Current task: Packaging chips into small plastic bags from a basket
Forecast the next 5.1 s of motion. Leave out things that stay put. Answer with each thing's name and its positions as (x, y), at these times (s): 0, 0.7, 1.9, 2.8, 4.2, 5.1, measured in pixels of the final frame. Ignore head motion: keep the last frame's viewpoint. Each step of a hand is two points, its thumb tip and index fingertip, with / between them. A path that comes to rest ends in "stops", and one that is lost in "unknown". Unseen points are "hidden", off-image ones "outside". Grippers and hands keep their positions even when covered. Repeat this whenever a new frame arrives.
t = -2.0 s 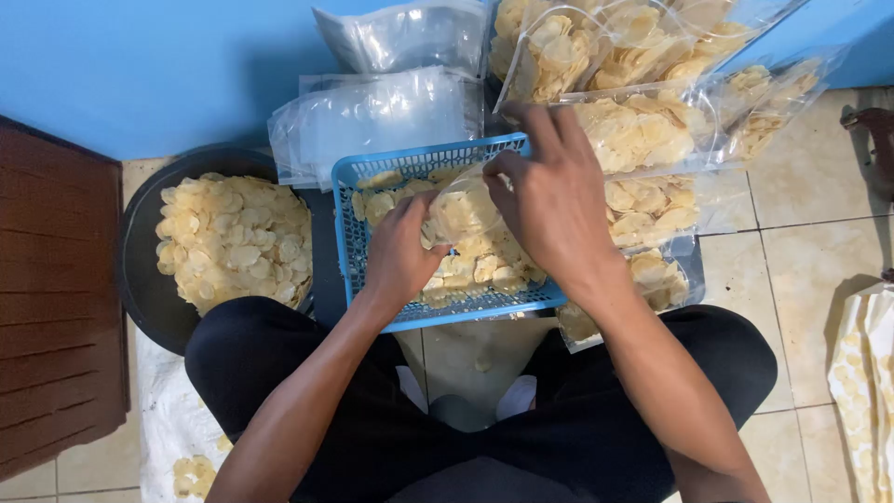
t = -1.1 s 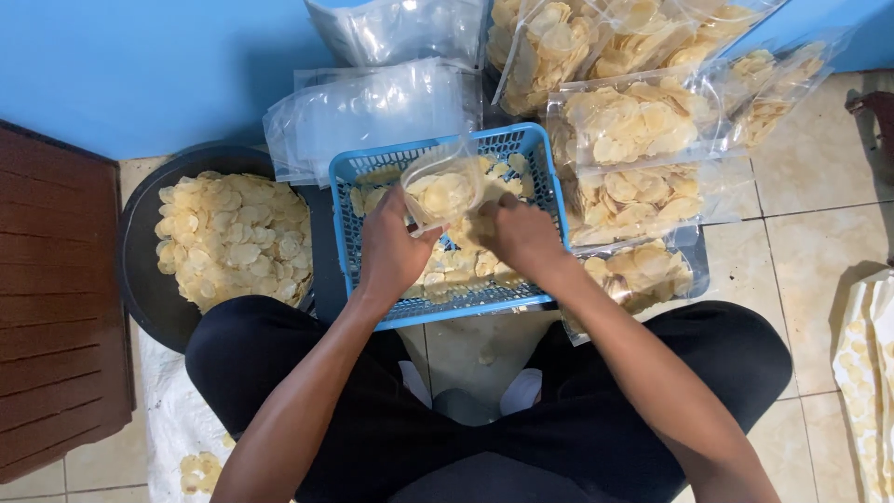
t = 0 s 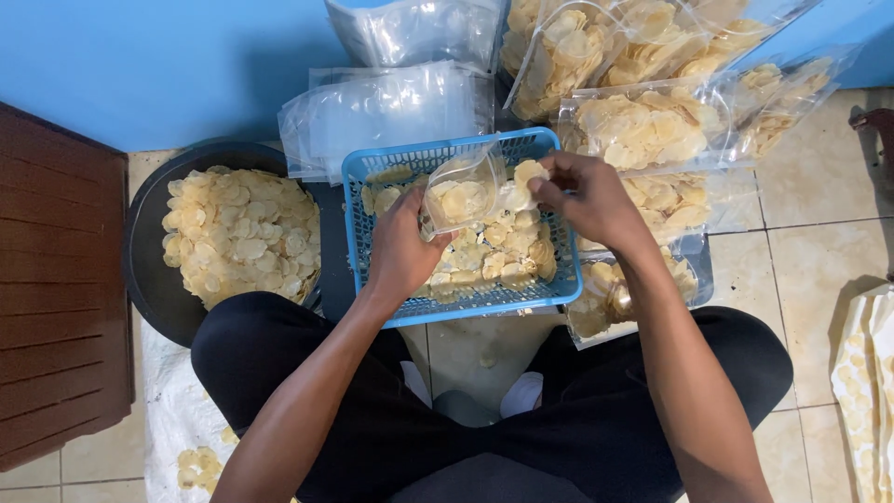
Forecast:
clear plastic zip bag of chips: (462, 196) (470, 200) (440, 182) (456, 192) (473, 207) (473, 219)
round pale yellow chip: (529, 176) (510, 177) hidden hidden hidden hidden
round pale yellow chip: hidden hidden hidden (518, 195) (550, 146) (476, 198)
left hand: (453, 228)/(431, 189) (456, 237)/(438, 194) (447, 217)/(412, 173) (453, 225)/(425, 188) (455, 232)/(442, 193) (451, 242)/(453, 196)
right hand: (538, 186)/(534, 179) (519, 180)/(508, 173) (515, 213)/(514, 191) (523, 206)/(518, 203) (571, 150)/(563, 133) (487, 212)/(488, 201)

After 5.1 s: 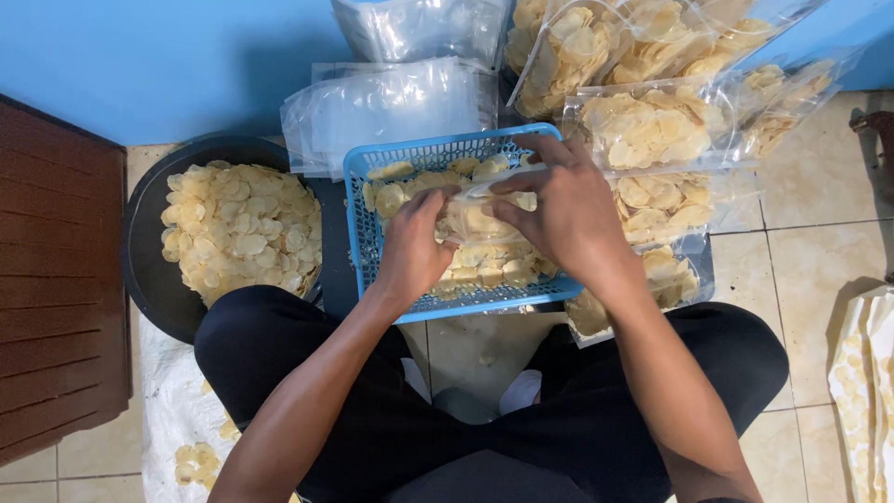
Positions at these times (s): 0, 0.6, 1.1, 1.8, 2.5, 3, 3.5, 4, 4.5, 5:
clear plastic zip bag of chips: (478, 214) (461, 185) (464, 188) (481, 207) (481, 215) (484, 220) (464, 181) stops
round pale yellow chip: hidden hidden (518, 197) (493, 175) (484, 194) (483, 203) hidden hidden hidden hidden
left hand: (454, 236)/(457, 190) (458, 216)/(427, 175) (458, 218)/(430, 175) (450, 237)/(450, 189) (453, 234)/(454, 186) (452, 238)/(459, 193) (456, 217)/(434, 174) stops
right hand: (493, 206)/(494, 195) (493, 241)/(491, 215) (524, 210)/(523, 200) (532, 190)/(511, 174) (517, 191)/(511, 198) (534, 203)/(514, 215) (536, 202)/(528, 192) (523, 209)/(521, 212) (515, 242)/(509, 226) (505, 248)/(505, 240)

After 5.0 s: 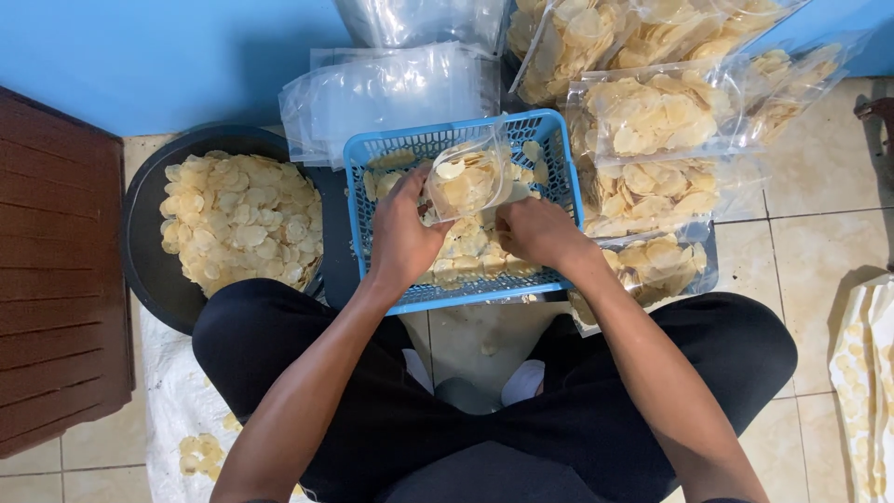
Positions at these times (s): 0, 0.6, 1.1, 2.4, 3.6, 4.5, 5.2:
clear plastic zip bag of chips: (467, 177) (470, 182) (474, 205) (459, 173) (447, 163) (448, 168) (454, 172)
left hand: (458, 212)/(432, 165) (457, 214)/(434, 172) (453, 225)/(453, 180) (452, 208)/(424, 165) (451, 201)/(419, 156) (447, 203)/(418, 161) (451, 207)/(423, 164)
right hand: (506, 239)/(505, 232) (524, 190)/(525, 176) (506, 224)/(498, 222) (503, 225)/(496, 212) (544, 204)/(532, 172) (499, 204)/(498, 190) (526, 191)/(523, 183)

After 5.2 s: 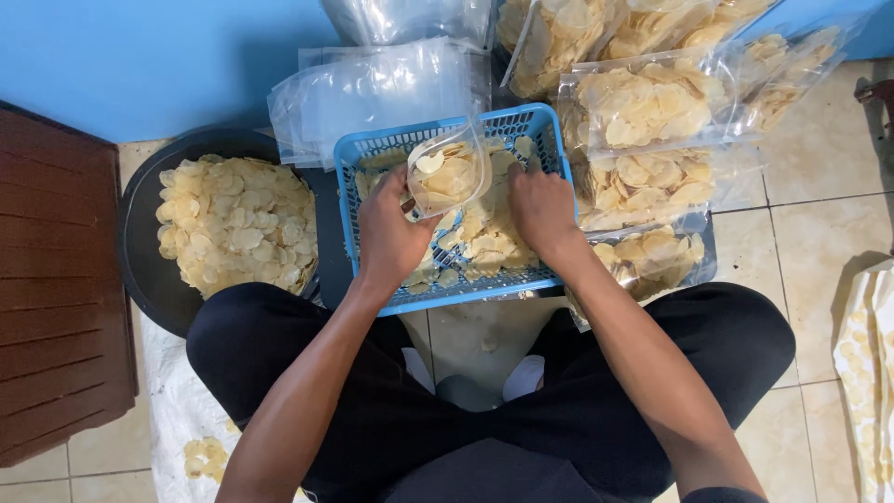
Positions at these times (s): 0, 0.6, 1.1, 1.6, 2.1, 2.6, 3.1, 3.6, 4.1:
clear plastic zip bag of chips: (448, 170) (470, 189) (468, 197) (481, 201) (451, 171) (442, 159) (446, 161) (452, 159) (437, 162)
round pale yellow chip: hidden (492, 182) (481, 207) hidden hidden hidden hidden hidden hidden
round pale yellow chip: hidden hidden hidden hidden hidden hidden hidden (531, 168) (442, 156)
left hand: (446, 205)/(417, 164) (447, 228)/(438, 176) (451, 217)/(447, 172) (475, 225)/(459, 168) (440, 212)/(440, 151) (431, 196)/(417, 132) (435, 196)/(417, 130) (428, 195)/(422, 133) (432, 187)/(428, 133)
right hand: (522, 188)/(519, 180) (517, 184)/(511, 176) (501, 211)/(498, 210) (509, 199)/(509, 204) (557, 138)/(536, 126) (521, 220)/(523, 225) (487, 248)/(489, 249) (544, 182)/(544, 157) (458, 166)/(458, 154)

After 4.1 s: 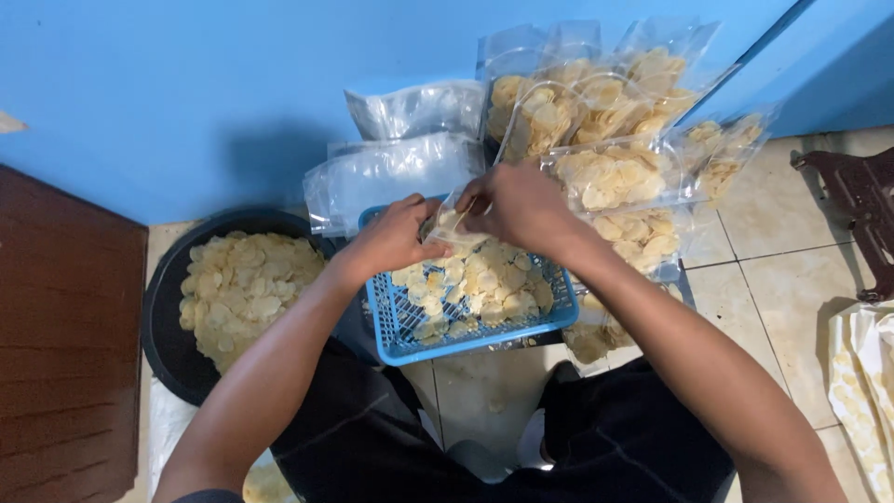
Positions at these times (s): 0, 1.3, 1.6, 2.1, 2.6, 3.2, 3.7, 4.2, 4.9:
clear plastic zip bag of chips: (450, 224) (449, 221) (445, 222) (448, 224) (447, 224) (461, 230) (461, 248) (458, 246) (455, 229)
left hand: (445, 245)/(441, 203) (443, 250)/(432, 204) (443, 249)/(423, 206) (448, 257)/(429, 214) (442, 252)/(427, 205) (447, 262)/(434, 211) (451, 271)/(448, 225) (450, 270)/(447, 226) (442, 259)/(433, 210)
right hand: (469, 224)/(467, 215) (521, 257)/(515, 257) (491, 290)/(481, 256) (499, 261)/(496, 251) (514, 248)/(513, 239) (509, 209)/(507, 207) (474, 223)/(483, 232) (480, 231)/(482, 236) (504, 253)/(491, 237)

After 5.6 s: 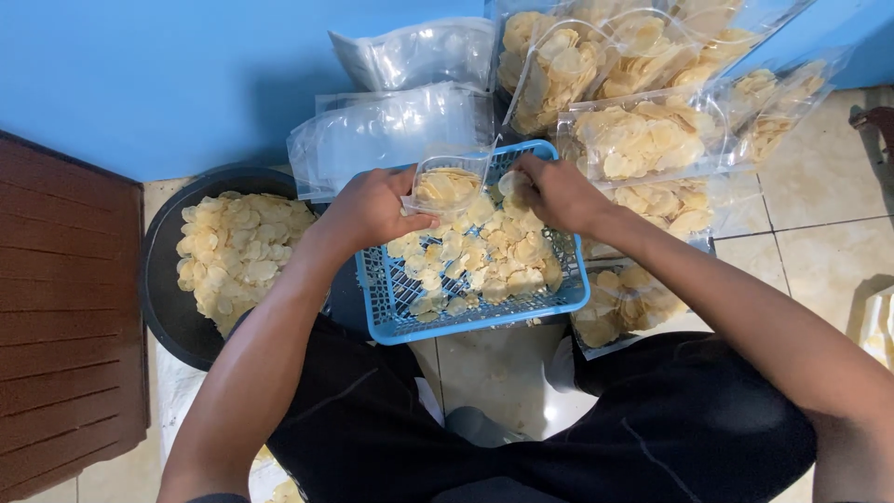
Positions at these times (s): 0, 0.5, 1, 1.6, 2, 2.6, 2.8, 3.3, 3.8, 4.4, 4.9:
clear plastic zip bag of chips: (448, 186) (446, 186) (446, 187) (448, 189) (457, 192) (461, 207) (455, 213) (436, 187) (442, 196) (458, 193) (460, 199)
round pale yellow chip: (513, 183) (506, 200) (512, 181) (521, 148) (531, 115) hidden hidden hidden hidden hidden hidden
round pale yellow chip: hidden hidden hidden hidden hidden hidden hidden hidden hidden (536, 128) (472, 204)
left hand: (434, 220)/(426, 161) (434, 221)/(424, 157) (433, 220)/(423, 159) (435, 222)/(425, 163) (435, 226)/(426, 168) (439, 227)/(437, 184) (437, 232)/(439, 184) (421, 213)/(411, 165) (429, 224)/(427, 176) (436, 225)/(431, 177) (438, 223)/(435, 186)
right hand: (524, 194)/(515, 174) (525, 205)/(509, 189) (521, 215)/(520, 208) (515, 222)/(521, 218) (549, 119)/(549, 123) (489, 179)/(491, 177) (476, 202)/(484, 206) (507, 168)/(506, 168) (506, 219)/(506, 220) (526, 140)/(537, 113) (496, 188)/(489, 200)

